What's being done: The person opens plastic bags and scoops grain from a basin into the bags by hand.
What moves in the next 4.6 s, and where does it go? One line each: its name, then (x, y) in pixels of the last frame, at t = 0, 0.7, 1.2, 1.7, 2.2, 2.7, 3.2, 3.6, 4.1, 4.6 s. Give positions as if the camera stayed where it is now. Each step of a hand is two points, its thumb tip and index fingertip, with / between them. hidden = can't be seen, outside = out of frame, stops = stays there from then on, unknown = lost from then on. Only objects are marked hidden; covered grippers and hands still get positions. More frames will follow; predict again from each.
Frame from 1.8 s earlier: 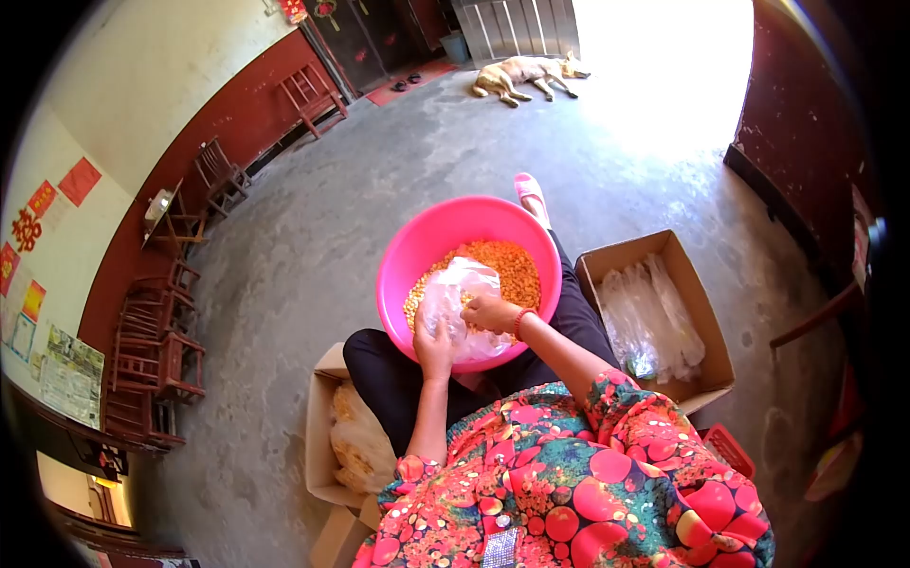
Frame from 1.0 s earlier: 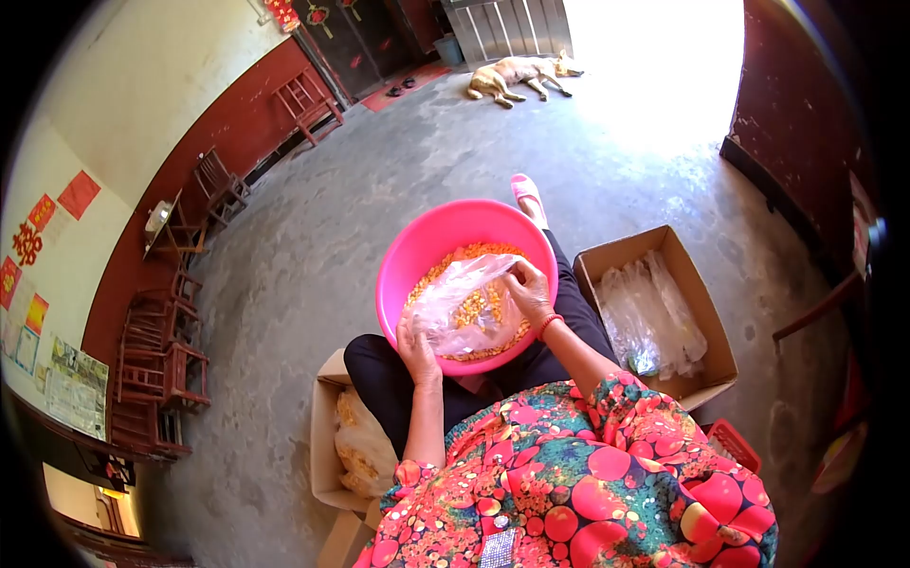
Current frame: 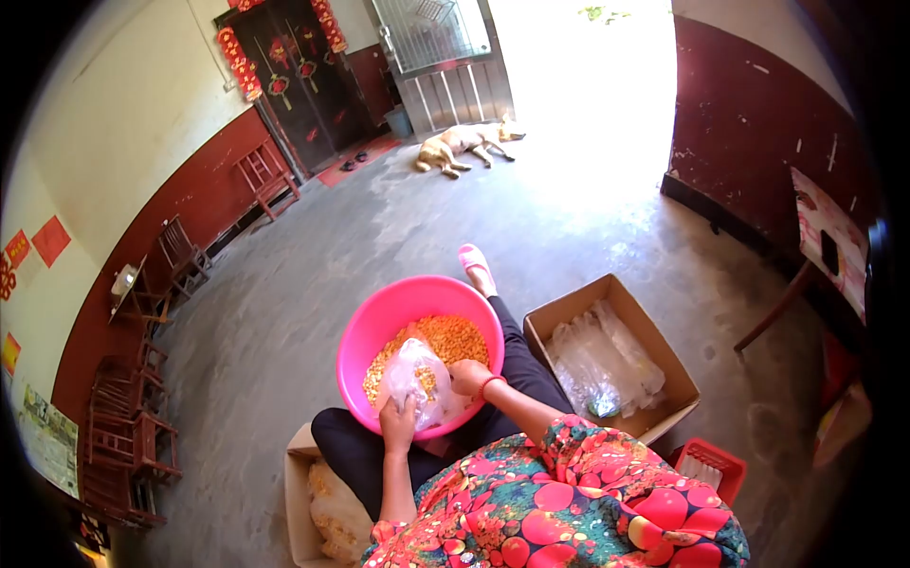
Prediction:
clear plastic bag: (419, 383) (419, 372) (424, 371) (423, 376) (391, 375) (391, 368) (387, 364) (378, 377) (383, 374) (409, 377)
left hand: (408, 397)/(410, 393) (426, 402)/(417, 397) (416, 400)/(413, 410) (413, 398)/(408, 408) (320, 403)/(320, 402) (312, 405)/(302, 397) (392, 400)/(331, 365) (376, 399)/(344, 372) (381, 402)/(368, 406) (437, 409)/(428, 399)
right hand: (450, 379)/(453, 375) (445, 351)/(438, 347) (456, 340)/(450, 333) (450, 366)/(449, 346) (460, 343)/(455, 332) (466, 310)/(451, 300) (436, 301)/(422, 304) (430, 382)/(423, 390) (426, 375)/(400, 333) (415, 411)/(412, 404)

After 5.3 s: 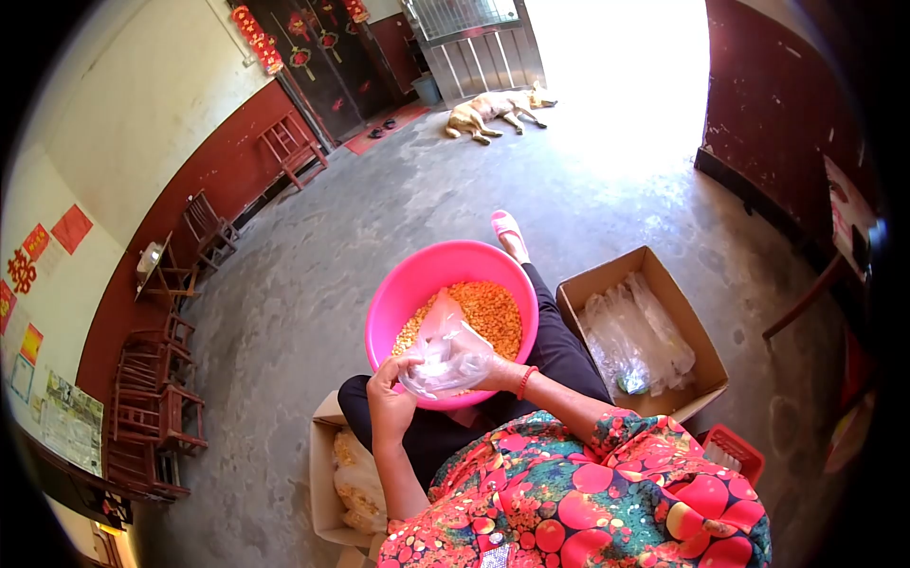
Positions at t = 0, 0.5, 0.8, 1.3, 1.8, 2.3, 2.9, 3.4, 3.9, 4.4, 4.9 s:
clear plastic bag: (445, 355) (465, 338) (444, 373) (427, 386) (394, 360) (409, 354) (408, 372) (408, 382) (409, 377) (419, 350) (434, 393)
left hand: (418, 380)/(419, 364) (445, 381)/(412, 336) (454, 377)/(431, 351) (417, 351)/(423, 345) (418, 354)/(432, 345) (459, 360)/(449, 345) (469, 380)/(462, 363) (450, 371)/(438, 359) (460, 374)/(450, 361) (476, 370)/(464, 359) (458, 379)/(457, 376)
right hand: (445, 377)/(441, 364) (453, 353)/(446, 346) (430, 400)/(422, 401) (430, 410)/(408, 379) (452, 393)/(451, 342) (456, 346)/(446, 334) (456, 369)/(457, 356) (450, 382)/(441, 360) (448, 386)/(453, 368) (454, 368)/(451, 368) (455, 374)/(448, 358)

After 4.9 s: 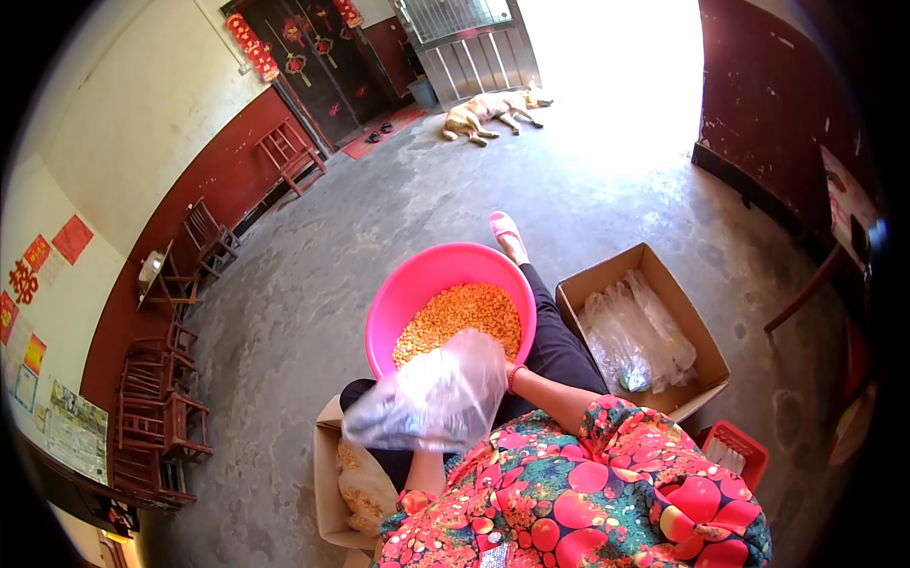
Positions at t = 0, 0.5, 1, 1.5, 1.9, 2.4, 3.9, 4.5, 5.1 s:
clear plastic bag: (434, 395) (451, 313) (452, 325) (484, 314) (479, 312) (376, 334) (304, 499) (372, 505) (369, 513)
left hand: (458, 381)/(457, 377) (474, 369)/(474, 361) (465, 372)/(465, 366) (457, 366)/(457, 360) (457, 367)/(451, 356) (412, 371)/(426, 373) (317, 502)/(301, 502) (398, 514)/(390, 511) (411, 520)/(407, 517)
right hand: (454, 376)/(447, 361) (453, 350)/(450, 342) (452, 360)/(448, 350) (466, 335)/(462, 331) (462, 338)/(460, 335) (455, 392)/(448, 366) (459, 381)/(454, 376) stops

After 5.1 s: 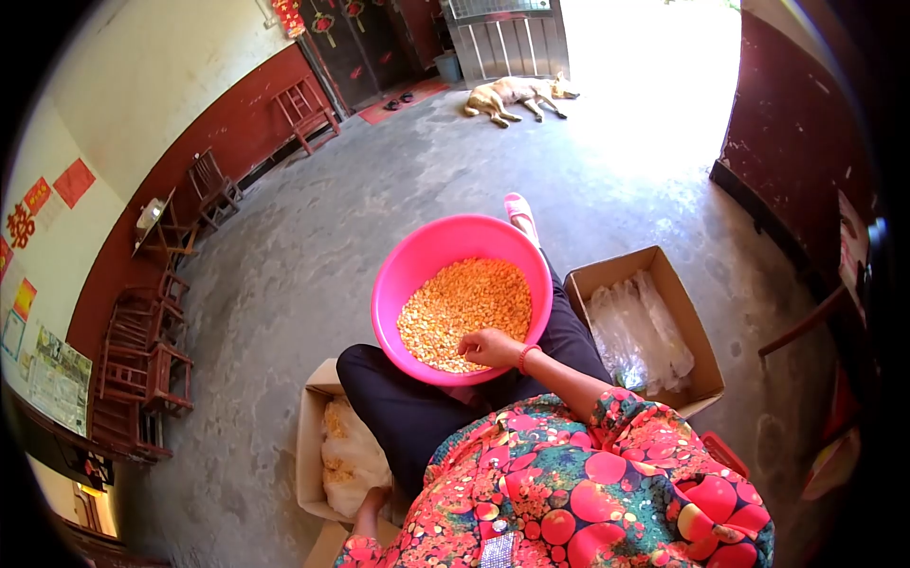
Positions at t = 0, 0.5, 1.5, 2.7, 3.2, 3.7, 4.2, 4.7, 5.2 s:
left hand: (399, 497)/(394, 493) (385, 483)/(397, 483) (397, 501)/(393, 508) (406, 379)/(399, 355) stops
right hand: (468, 355)/(463, 352) (469, 354)/(464, 352) (467, 357)/(461, 352) (468, 355)/(463, 352) (466, 357)/(461, 353) (466, 358)/(461, 354) (466, 359)/(461, 357) (472, 374)/(470, 368) (474, 373)/(466, 369)

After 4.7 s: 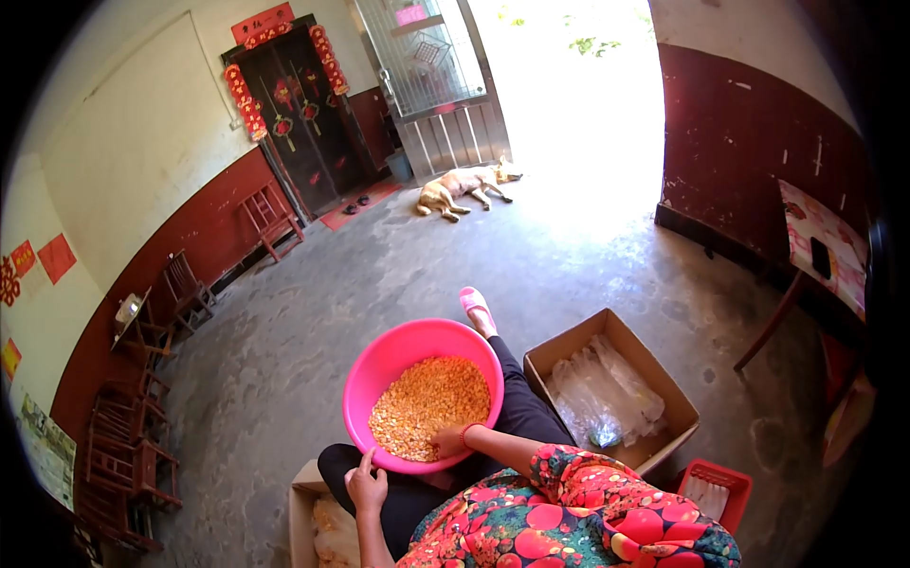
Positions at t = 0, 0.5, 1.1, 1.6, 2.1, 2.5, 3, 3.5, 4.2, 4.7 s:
right hand: (443, 460)/(441, 456) (444, 459)/(437, 457) (439, 462)/(437, 463) (437, 429)/(426, 405) (434, 456)/(436, 453) (445, 405)/(439, 405) (591, 451)/(595, 449) (589, 459)/(593, 451) (596, 445)/(600, 439) (601, 447)/(605, 444)

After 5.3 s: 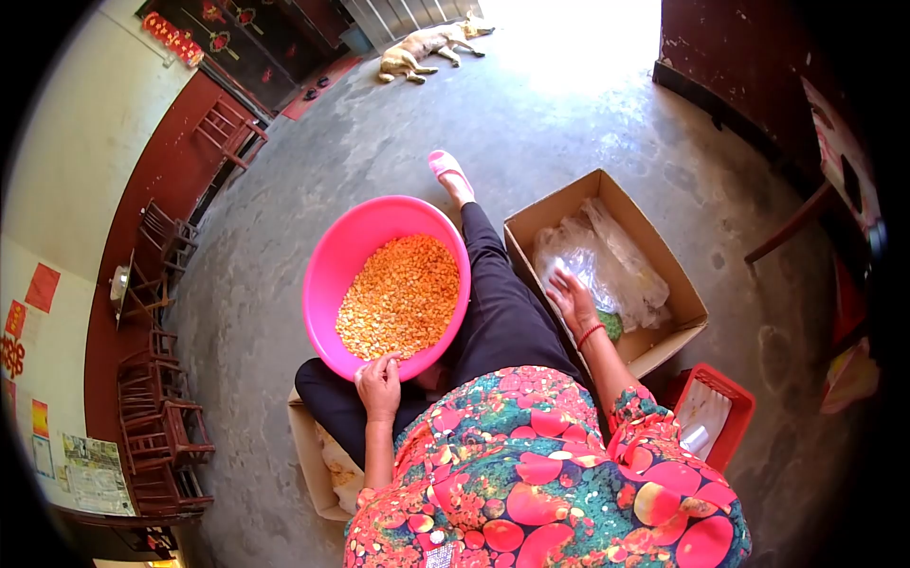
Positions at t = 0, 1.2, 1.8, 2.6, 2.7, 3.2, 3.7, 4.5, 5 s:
clear plastic bag: (576, 267) (376, 332) (351, 330) (355, 304) (361, 303) (369, 319) (379, 335) (371, 308) (354, 278)
left hand: (392, 362)/(396, 359) (342, 374)/(343, 362) (300, 373)/(287, 363) (364, 344)/(369, 337) (358, 347)/(363, 341) (383, 357)/(383, 353) (339, 350)/(338, 338) (329, 327)/(346, 329) (335, 319)/(339, 315)
right hand: (566, 273)/(559, 267) (414, 281)/(409, 261) (404, 271)/(402, 274) (386, 343)/(364, 329) (399, 324)/(381, 292) (378, 291)/(373, 283) (403, 316)/(413, 330) (384, 322)/(379, 311) (354, 273)/(345, 254)

